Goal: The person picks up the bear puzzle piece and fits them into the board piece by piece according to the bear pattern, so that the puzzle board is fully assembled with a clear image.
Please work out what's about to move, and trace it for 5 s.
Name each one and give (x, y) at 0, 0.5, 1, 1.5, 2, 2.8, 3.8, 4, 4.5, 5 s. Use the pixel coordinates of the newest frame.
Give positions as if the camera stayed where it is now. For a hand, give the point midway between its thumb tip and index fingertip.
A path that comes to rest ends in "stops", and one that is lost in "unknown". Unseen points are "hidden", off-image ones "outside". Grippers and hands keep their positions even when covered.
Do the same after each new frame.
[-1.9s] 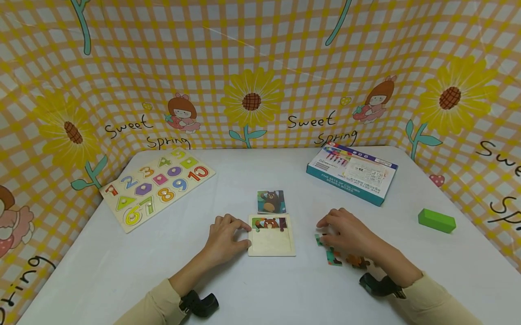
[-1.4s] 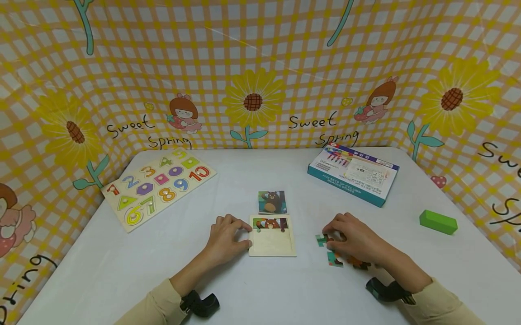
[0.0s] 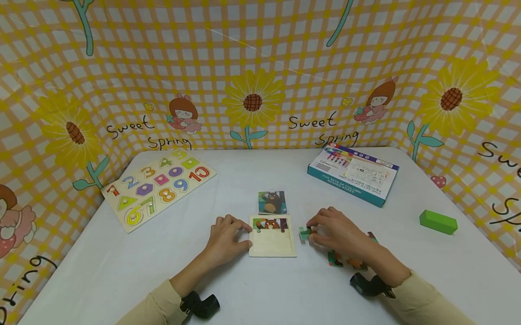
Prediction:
green jigsaw piece with bear paw: (306, 234) (281, 232) (264, 233) (259, 234) stops
right hand: (321, 231) (297, 230) (282, 233) (276, 234) stops

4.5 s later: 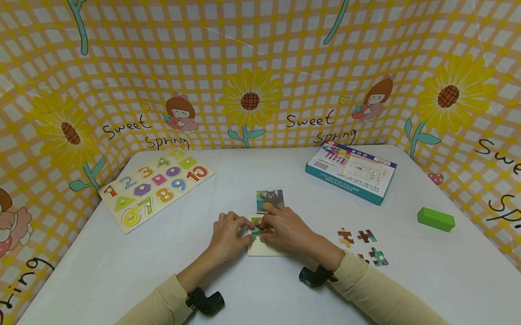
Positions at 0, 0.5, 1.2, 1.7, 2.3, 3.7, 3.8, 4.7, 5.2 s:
brown and tan bear chest jigsaw piece: (345, 237) (345, 237) (345, 237) (345, 237) hidden (346, 237) (346, 237) (344, 236) (323, 230)
right hand: (275, 233) (275, 234) (276, 233) (277, 232) (305, 222) (358, 237) (359, 237) (361, 234) (340, 229)

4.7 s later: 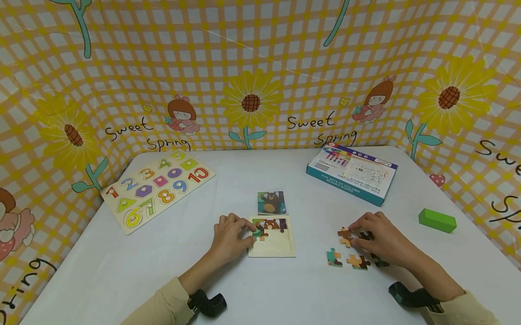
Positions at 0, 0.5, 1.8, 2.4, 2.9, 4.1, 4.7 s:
brown and tan bear chest jigsaw piece: (345, 237) (324, 231) (274, 234) stops
left hand: (268, 234) (269, 234) (269, 234) (268, 234) (268, 233) (279, 233) (279, 233)
right hand: (362, 235) (341, 230) (291, 231) stops

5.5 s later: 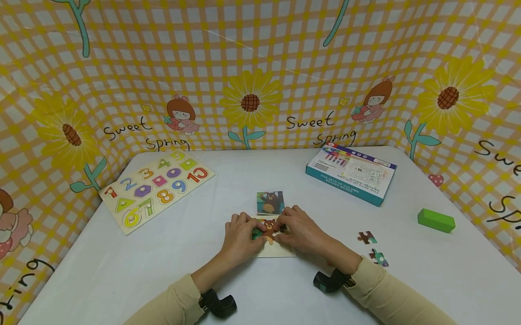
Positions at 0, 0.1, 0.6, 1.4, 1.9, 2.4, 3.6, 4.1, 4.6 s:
dark brown and teal jigsaw piece: (367, 237) (367, 237) (367, 237) (367, 237) (367, 237) (366, 237) (359, 231) (327, 227) (302, 230)
right hand: (289, 234) (288, 234) (300, 226) (354, 223) (374, 231) (381, 236) (374, 231) (346, 227) (321, 229)

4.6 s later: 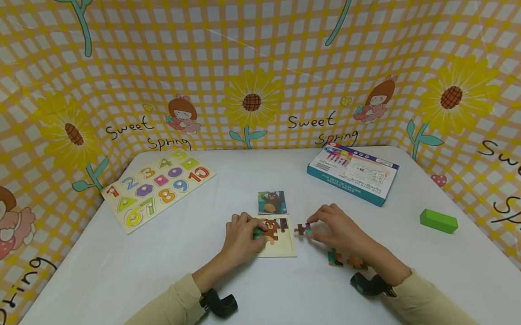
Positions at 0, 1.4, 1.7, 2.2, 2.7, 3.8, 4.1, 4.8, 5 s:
dark brown and teal jigsaw piece: (304, 230) (284, 232) stops
left hand: (281, 232) (281, 233) (280, 233) (282, 232) (291, 233) (292, 233) (291, 233) (283, 232) (275, 233)
right hand: (322, 229) (301, 233) stops

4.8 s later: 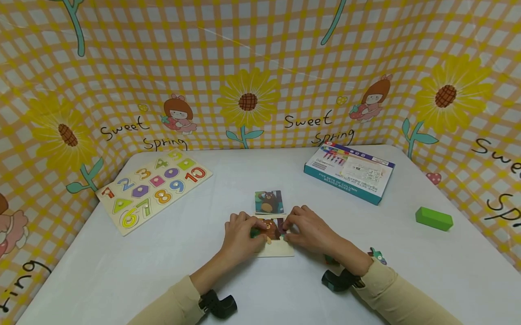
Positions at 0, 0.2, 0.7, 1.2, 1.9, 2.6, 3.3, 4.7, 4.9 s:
teal corner jigsaw piece with bear foot: (330, 259) (330, 259) (330, 259) (330, 259) (330, 259) (330, 259) (332, 256) (296, 241) (286, 240)
left hand: (280, 231) (272, 233) (264, 239) stops
right hand: (299, 234) (298, 234) (298, 234) (298, 233) (318, 235) (337, 249) (348, 259) (314, 242) (304, 241)

